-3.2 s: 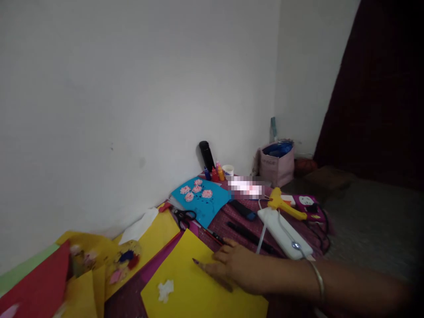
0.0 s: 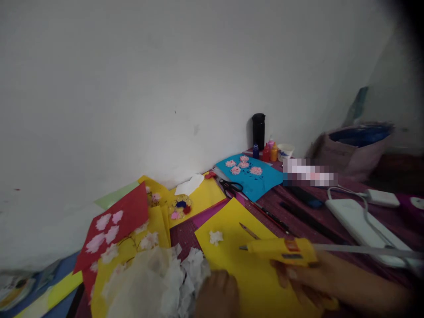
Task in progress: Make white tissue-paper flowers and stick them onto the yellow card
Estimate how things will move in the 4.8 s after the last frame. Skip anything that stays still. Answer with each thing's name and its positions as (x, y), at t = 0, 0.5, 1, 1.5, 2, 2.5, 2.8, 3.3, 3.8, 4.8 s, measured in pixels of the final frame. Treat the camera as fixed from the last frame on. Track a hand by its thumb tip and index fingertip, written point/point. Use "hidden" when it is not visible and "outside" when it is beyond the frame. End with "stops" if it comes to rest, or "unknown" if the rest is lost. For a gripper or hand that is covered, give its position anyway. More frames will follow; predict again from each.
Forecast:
yellow hot glue gun: (290, 252) (252, 230) (239, 224) (235, 226) (237, 229) (237, 228) (239, 228) (238, 230) (236, 226) (236, 226)
right hand: (285, 266)/(284, 277) (246, 244)/(247, 241) (236, 238)/(236, 235) (234, 238)/(233, 237) (236, 241)/(238, 242) (235, 239)/(237, 242) (236, 240)/(240, 244) (237, 241)/(240, 243) (235, 237)/(237, 239) (237, 241)/(240, 243)

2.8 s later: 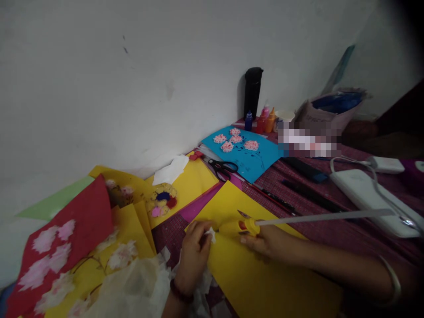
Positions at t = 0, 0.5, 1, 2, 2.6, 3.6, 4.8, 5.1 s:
yellow hot glue gun: (243, 227) (243, 230) (241, 225) (241, 228) (235, 226) (232, 225) (235, 233) (228, 234)
left hand: (209, 234)/(214, 229) (211, 238)/(213, 238) (208, 237)/(212, 239) stops

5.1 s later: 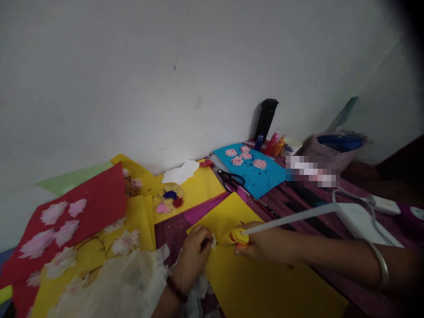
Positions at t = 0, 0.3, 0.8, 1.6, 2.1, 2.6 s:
yellow hot glue gun: (236, 237) (240, 234) (241, 237) (338, 262) outside (418, 219)
right hand: (239, 250)/(240, 249) (244, 247)/(244, 249) (242, 248)/(244, 249) (332, 288)/(322, 280) (403, 209)/(402, 202) (332, 230)/(335, 227)

